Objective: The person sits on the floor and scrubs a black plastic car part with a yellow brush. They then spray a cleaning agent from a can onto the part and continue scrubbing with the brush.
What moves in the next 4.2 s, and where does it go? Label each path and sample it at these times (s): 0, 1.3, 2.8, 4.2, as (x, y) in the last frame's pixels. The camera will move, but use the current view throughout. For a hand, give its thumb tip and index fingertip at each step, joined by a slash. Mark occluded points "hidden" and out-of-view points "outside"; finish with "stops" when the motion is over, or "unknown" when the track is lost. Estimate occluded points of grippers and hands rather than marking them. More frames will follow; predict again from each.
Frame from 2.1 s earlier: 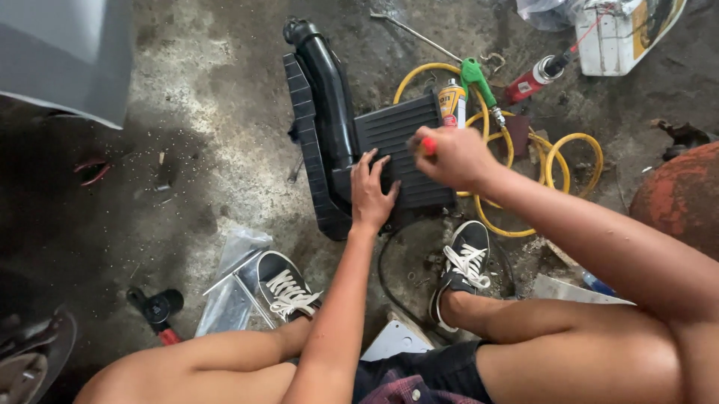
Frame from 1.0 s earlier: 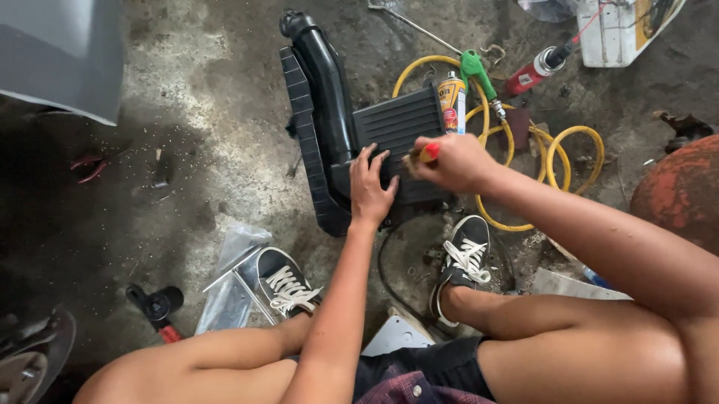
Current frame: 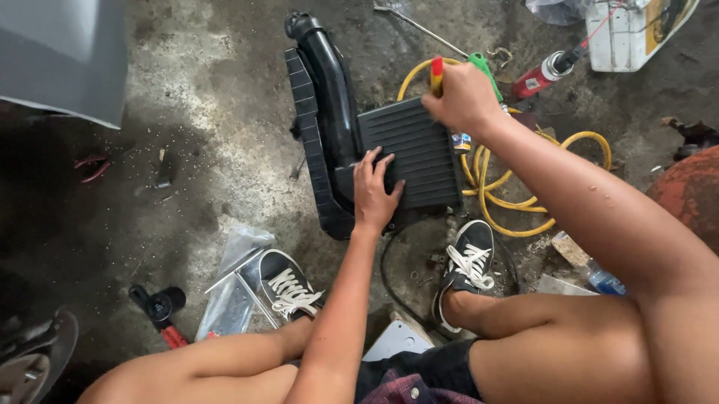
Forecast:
yellow brush with red tip: (437, 83) (459, 66) (440, 147) (423, 162)
left hand: (402, 179)/(392, 156) (415, 173)/(388, 142) (416, 183)/(394, 145) (410, 184)/(390, 150)
right hand: (431, 95)/(447, 102) (453, 70)/(457, 73) (435, 163)/(436, 147) (419, 175)/(417, 158)

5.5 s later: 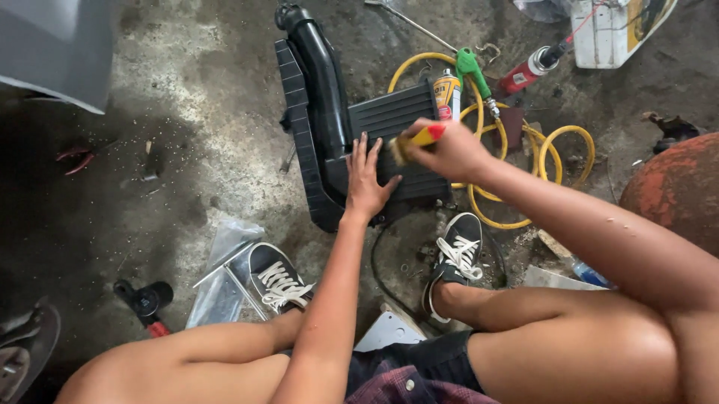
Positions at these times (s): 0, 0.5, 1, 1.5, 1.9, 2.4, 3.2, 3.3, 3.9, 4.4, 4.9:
yellow brush with red tip: (416, 140) (410, 146) (413, 150) (432, 142) (457, 106) (455, 109) (449, 85) (450, 93) (451, 48) (424, 109) (443, 118)
left hand: (399, 178)/(380, 138) (398, 178)/(380, 140) (399, 179)/(380, 139) (398, 180)/(380, 140) (414, 175)/(404, 139) (427, 180)/(419, 144) stops
right hand: (406, 149)/(407, 141) (403, 159)/(398, 141) (407, 160)/(405, 149) (420, 166)/(427, 159) (452, 124)/(454, 127) (450, 121)/(456, 118) (439, 90)/(441, 83) (445, 100)/(444, 100) (435, 52)/(441, 58) (415, 119)/(429, 111) (433, 131)/(445, 116)

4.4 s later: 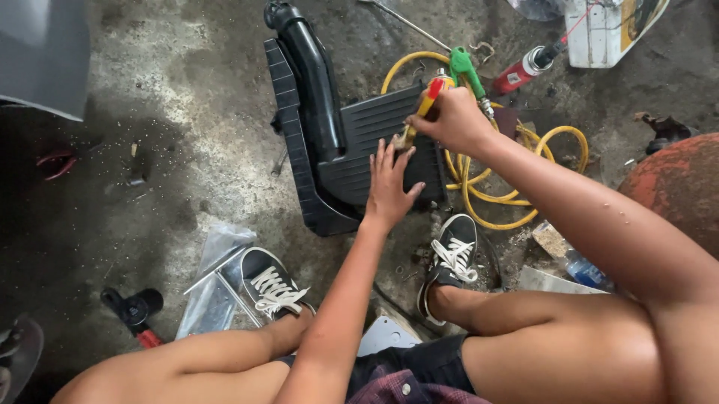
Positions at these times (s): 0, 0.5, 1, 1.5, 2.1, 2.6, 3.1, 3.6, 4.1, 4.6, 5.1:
yellow brush with red tip: (419, 112) (438, 122) (430, 151) (410, 145) (417, 144) (427, 134) (423, 125) (428, 128) (427, 130) (382, 144) (381, 137)
yellow and white spray can: (445, 90) (445, 90) (445, 90) (445, 90) (445, 90) (445, 90) (445, 90) (445, 90) (445, 90) (447, 95) (463, 90)
left hand: (422, 184)/(413, 148) (420, 187)/(412, 151) (420, 188)/(408, 150) (395, 176)/(378, 144) (395, 178)/(379, 146) (388, 178)/(372, 146) (376, 174)/(360, 147) (410, 167)/(397, 132) (416, 156)/(419, 129) (429, 130)/(422, 104) (412, 128)/(413, 112)
right hand: (410, 123)/(424, 115) (429, 135)/(440, 119) (428, 159)/(419, 133) (404, 158)/(401, 141) (410, 157)/(415, 143) (413, 148)/(426, 133) (416, 140)/(420, 122) (419, 141)/(421, 126) (477, 127)/(476, 114) (439, 111)/(456, 94) (445, 95)/(476, 60)

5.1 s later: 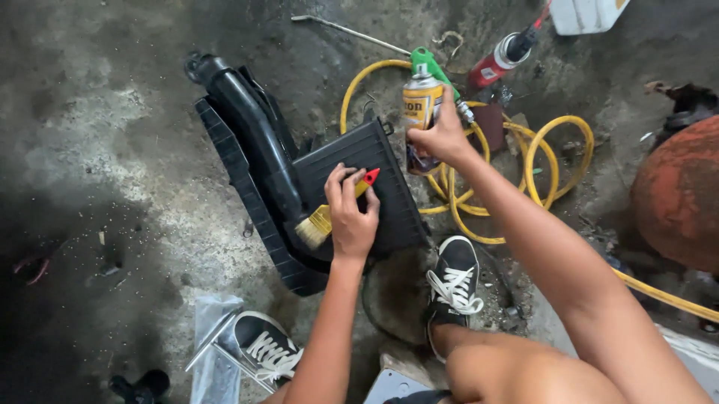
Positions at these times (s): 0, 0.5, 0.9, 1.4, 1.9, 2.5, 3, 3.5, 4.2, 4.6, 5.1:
yellow brush with red tip: (333, 210) (307, 232) (292, 221) (306, 251) (299, 240) stops
yellow and white spray can: (422, 121) (414, 206) (398, 276) (397, 287) (386, 261) (357, 264) (362, 293) (366, 267) (361, 283) (376, 256) (371, 261)
left hand: (367, 189)/(363, 173) (268, 207)/(260, 198) (262, 232)/(244, 239) (312, 263)/(292, 254) (308, 252)/(289, 245) (306, 251)/(294, 243) (306, 255)/(293, 246) (303, 252)/(292, 242) stops
right hand: (403, 131)/(433, 81) (368, 232)/(419, 86) (375, 287)/(371, 209) (379, 295)/(348, 233) (383, 276)/(337, 222) (353, 284)/(323, 248) (377, 308)/(324, 283) (376, 285)/(327, 251) (368, 300)/(316, 272) (371, 272)/(320, 230) (359, 274)/(317, 236)

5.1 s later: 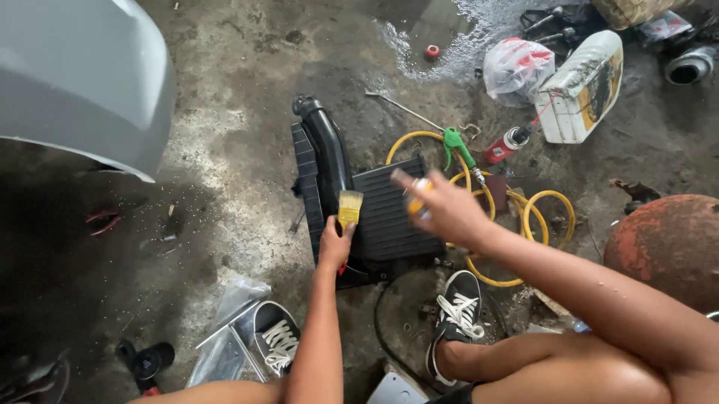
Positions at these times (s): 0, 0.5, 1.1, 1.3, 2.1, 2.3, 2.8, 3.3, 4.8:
yellow brush with red tip: (348, 214) (349, 214) (350, 214) (350, 215) (352, 208) (354, 205) (355, 209) (359, 183) (332, 205)
yellow and white spray can: (425, 203) (424, 212) (410, 249) (444, 191) (413, 225) (425, 198) (416, 219) (447, 201) (430, 196)
left hand: (353, 222)/(343, 218) (354, 222)/(343, 218) (355, 225)/(344, 220) (359, 228)/(343, 218) (350, 220)/(344, 212) (354, 226)/(346, 200) (350, 224)/(344, 203) (347, 191)/(338, 184) (308, 211)/(308, 215)
right hand: (411, 218)/(395, 177) (415, 231)/(392, 190) (411, 267)/(378, 241) (427, 194)/(424, 153) (413, 245)/(382, 217) (418, 218)/(398, 172) (415, 238)/(389, 213) (427, 203)/(430, 156) (412, 204)/(412, 156)

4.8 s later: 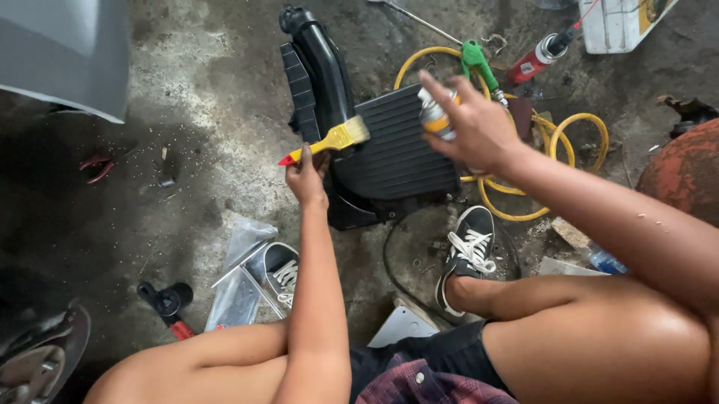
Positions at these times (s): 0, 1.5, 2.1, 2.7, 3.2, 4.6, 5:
yellow brush with red tip: (331, 140) (353, 127) (343, 139) (335, 135) (353, 134) (371, 146) (358, 145)
yellow and white spray can: (444, 123) (446, 138) (463, 110) (449, 119) (444, 128) (441, 144) (443, 146)
left hand: (305, 148)/(306, 152) (336, 130)/(331, 126) (324, 136)/(318, 136) (316, 137)/(309, 134) (334, 132)/(330, 127) (363, 139)/(357, 133) (340, 138)/(335, 136)
right hand: (422, 135)/(422, 74) (428, 151)/(427, 89) (442, 102)/(459, 49) (434, 143)/(423, 92) (426, 152)/(414, 101) (432, 163)/(427, 99) (434, 162)/(428, 100)

